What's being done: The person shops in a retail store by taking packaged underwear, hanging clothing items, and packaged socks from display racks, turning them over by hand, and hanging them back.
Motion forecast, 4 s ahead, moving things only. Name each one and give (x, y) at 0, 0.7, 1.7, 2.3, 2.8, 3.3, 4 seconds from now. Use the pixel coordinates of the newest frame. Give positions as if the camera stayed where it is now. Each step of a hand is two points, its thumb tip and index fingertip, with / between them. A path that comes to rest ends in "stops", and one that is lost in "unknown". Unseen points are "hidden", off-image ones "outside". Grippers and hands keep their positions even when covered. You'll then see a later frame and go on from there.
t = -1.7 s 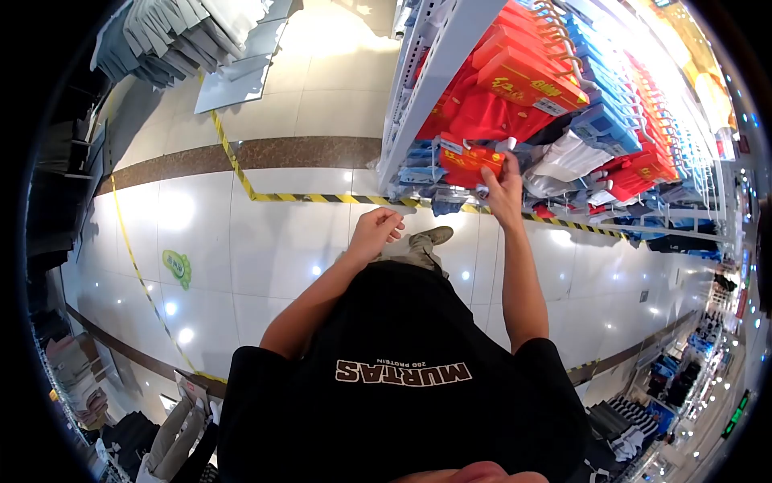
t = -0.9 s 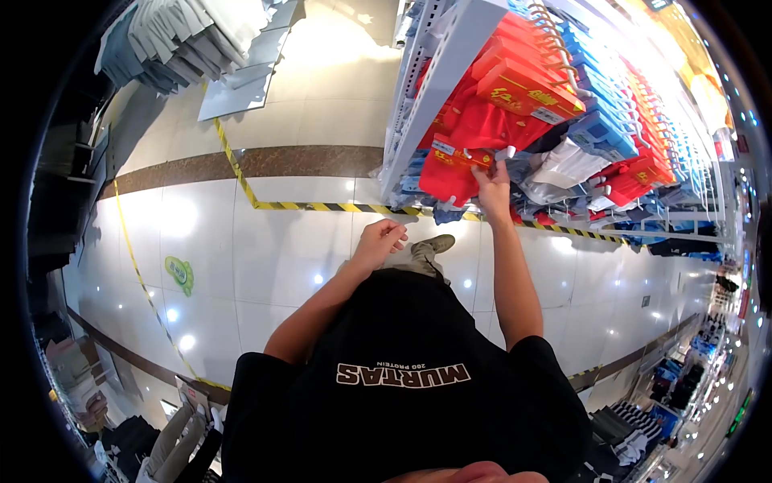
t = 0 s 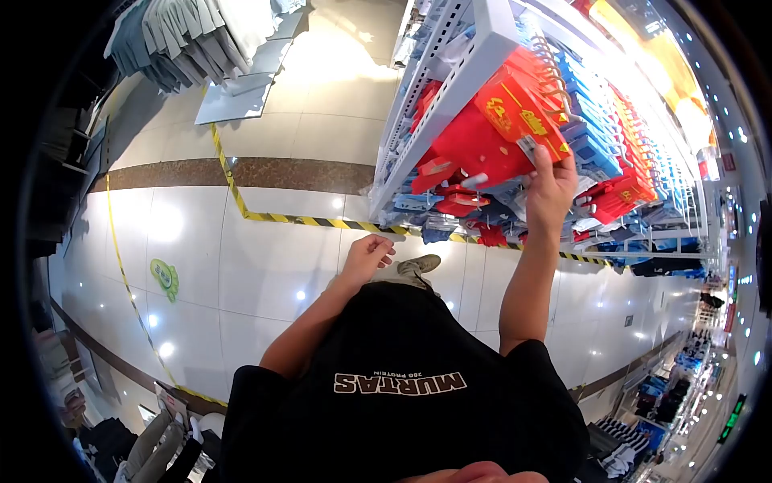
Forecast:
red underwear pack with orange header: (501, 130) (437, 228) (482, 201) (502, 129) stops
light grey underwear pack with blue header: (586, 169) (586, 169) (586, 169) (586, 169) (582, 171) (587, 215) (437, 236)
left hand: (389, 243)/(392, 246) (424, 235)/(426, 230) (413, 248)/(413, 247) (408, 251)/(410, 252) (410, 247)/(411, 248) (444, 262)/(446, 240) (430, 244)/(432, 235)
right hand: (543, 150)/(549, 136) (457, 239)/(461, 219) (512, 210)/(536, 189) (551, 164)/(573, 150) (598, 177)/(613, 177) (604, 228)/(614, 211) (440, 259)/(444, 244)

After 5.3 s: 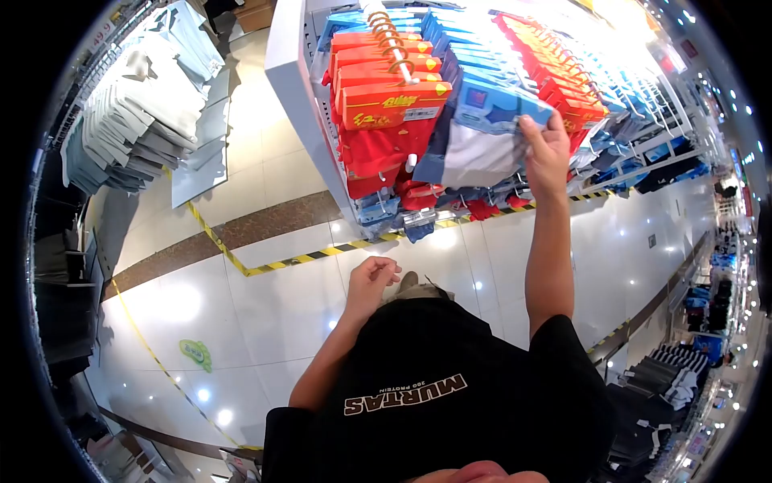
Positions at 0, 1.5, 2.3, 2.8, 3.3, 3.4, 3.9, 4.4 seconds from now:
red underwear pack with orange header: (579, 123) (516, 212) (501, 234) (572, 178) (562, 129) (556, 128) (569, 134) (569, 134)
left hand: (392, 266)/(394, 265) (512, 253)/(501, 223) (496, 247)/(496, 249) (474, 272)/(471, 273) (396, 280)/(394, 280) (356, 303)/(354, 305) (317, 338)/(318, 343) (255, 313)/(259, 317)
right hand: (527, 120)/(529, 104) (573, 205)/(570, 191) (524, 241)/(513, 239) (595, 193)/(612, 175) (592, 120)/(595, 110) (586, 124)/(593, 116) (480, 209)/(482, 208) (360, 277)/(362, 275)

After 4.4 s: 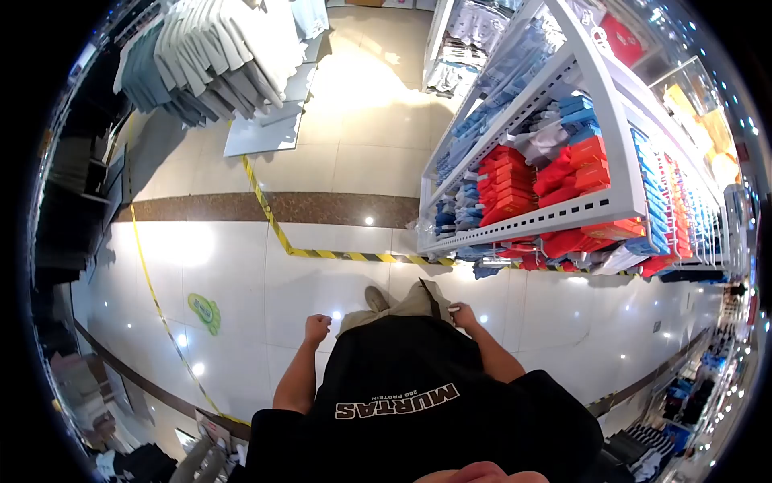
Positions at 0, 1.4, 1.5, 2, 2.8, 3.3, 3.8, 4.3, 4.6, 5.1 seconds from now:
blue letter-print boxers on hanger: hidden hidden hidden (555, 76) (555, 76) (555, 76) (555, 76) (555, 76) (556, 77) (539, 52)
left hand: (329, 317)/(330, 321) (307, 152)/(303, 158) (308, 142)/(305, 146) (357, 41)/(359, 42) (442, 35)/(440, 37) (508, 60)/(506, 61) (540, 81)/(539, 84) (575, 72)/(585, 86) (574, 74)/(574, 79) (567, 56)/(572, 60)
right hand: (449, 311)/(449, 308) (416, 149)/(420, 155) (421, 151)/(424, 158) (414, 70)/(417, 75) (498, 71)/(498, 76) (492, 96)/(489, 100) (515, 74)/(512, 79) (571, 17)/(576, 13) (571, 25)/(579, 22) (555, 11)/(559, 8)

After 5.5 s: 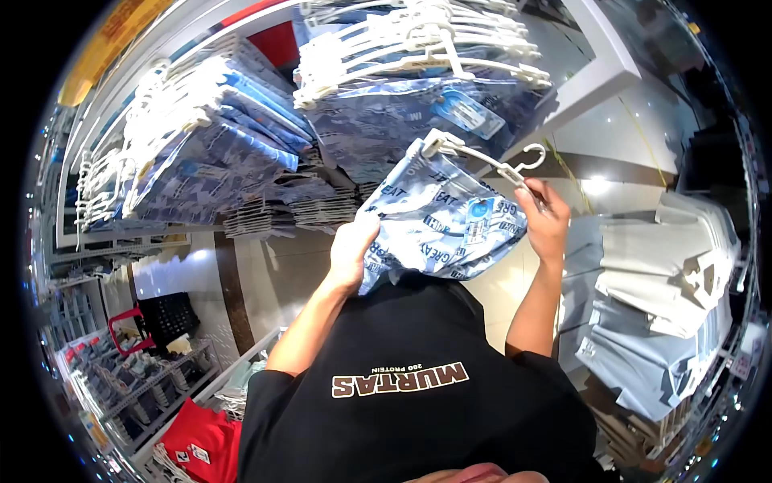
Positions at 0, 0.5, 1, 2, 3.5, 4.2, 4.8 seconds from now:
blue letter-print boxers on hanger: (440, 220) (506, 250) (492, 258) (474, 277) hidden (387, 172) (400, 144)
blue patterned boxers on hanger: (410, 127) (410, 127) (410, 127) (468, 171) (467, 243) (355, 203) hidden
left hand: (377, 224)/(388, 230) (453, 313)/(461, 296) (355, 193)/(342, 176) (407, 214)/(400, 198) (407, 220)/(415, 213) (353, 214)/(373, 212) (360, 251)/(367, 254)
right hand: (521, 192)/(525, 188) (559, 180)/(539, 168) (513, 173)/(507, 177) (524, 167)/(562, 146) (500, 165)/(485, 169) (447, 65)/(455, 57) (409, 184)/(407, 177)

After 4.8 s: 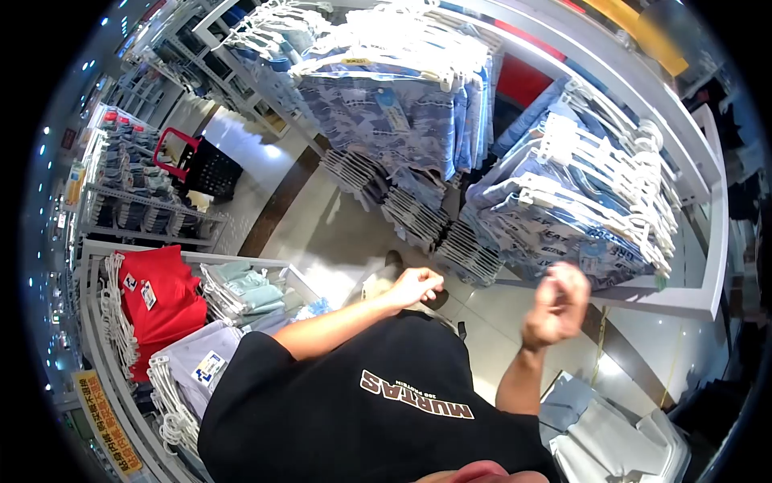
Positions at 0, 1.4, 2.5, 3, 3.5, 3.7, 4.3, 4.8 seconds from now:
blue patterned boxers on hanger: (376, 121) (350, 108) (360, 232) (419, 250) (400, 248) (407, 250) (384, 251) (353, 237)
pale lilac printed boxers on hanger: hidden hidden (374, 122) (374, 122) (374, 122) (374, 122) (391, 120) (390, 144)
left hand: (441, 278)/(441, 284) (315, 206)/(319, 210) (275, 255)/(290, 242) (201, 250)/(199, 248) (140, 240)/(143, 233) (146, 234)/(147, 225) (293, 92)/(302, 89) (258, 139)/(262, 133)
right hand: (549, 278)/(556, 275) (355, 73)/(364, 62) (398, 168)/(396, 178) (435, 174)/(407, 167) (429, 162)/(399, 157) (430, 161)/(399, 155) (390, 161)/(391, 167) (367, 152)/(379, 134)

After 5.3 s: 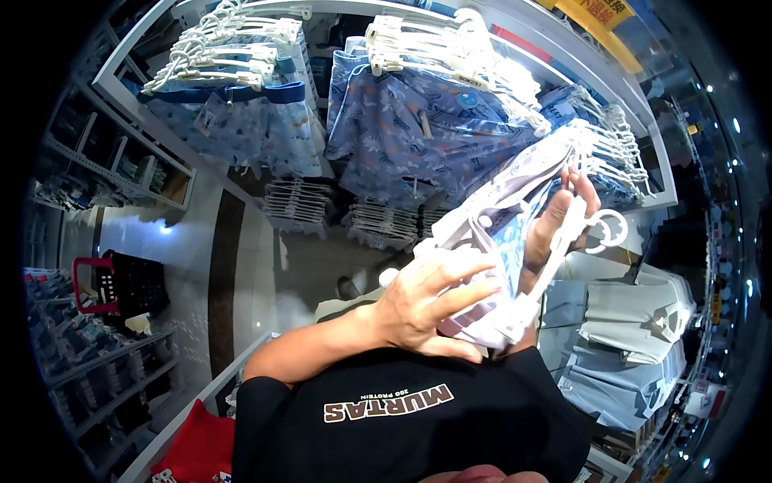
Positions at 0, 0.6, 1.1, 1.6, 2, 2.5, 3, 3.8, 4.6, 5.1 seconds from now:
blue patterned boxers on hanger: (514, 248) (580, 248) (577, 261) (598, 273) (586, 260) (572, 260) (507, 249) (428, 169) (361, 157) (361, 157)
pale lilac printed boxers on hanger: (489, 235) (528, 249) (526, 264) (552, 265) (516, 248) (501, 250) (475, 236) (347, 165) (303, 142) hidden
left hand: (479, 344)/(494, 272) (453, 246)/(451, 219) (549, 153)/(566, 129) (489, 232)/(477, 197) (459, 234)/(462, 233) (424, 231)/(437, 225) (421, 259)/(441, 224) (361, 197)/(367, 197) (327, 266)/(328, 265) (303, 273)/(303, 271)
right hand: (567, 191)/(577, 176) (634, 230)/(629, 203) (627, 238)/(621, 222) (626, 238)/(620, 219) (600, 215)/(591, 198) (596, 212)/(586, 193) (528, 180)/(545, 178) (492, 105)/(505, 94) (409, 181)/(416, 162) (228, 150)/(221, 110)

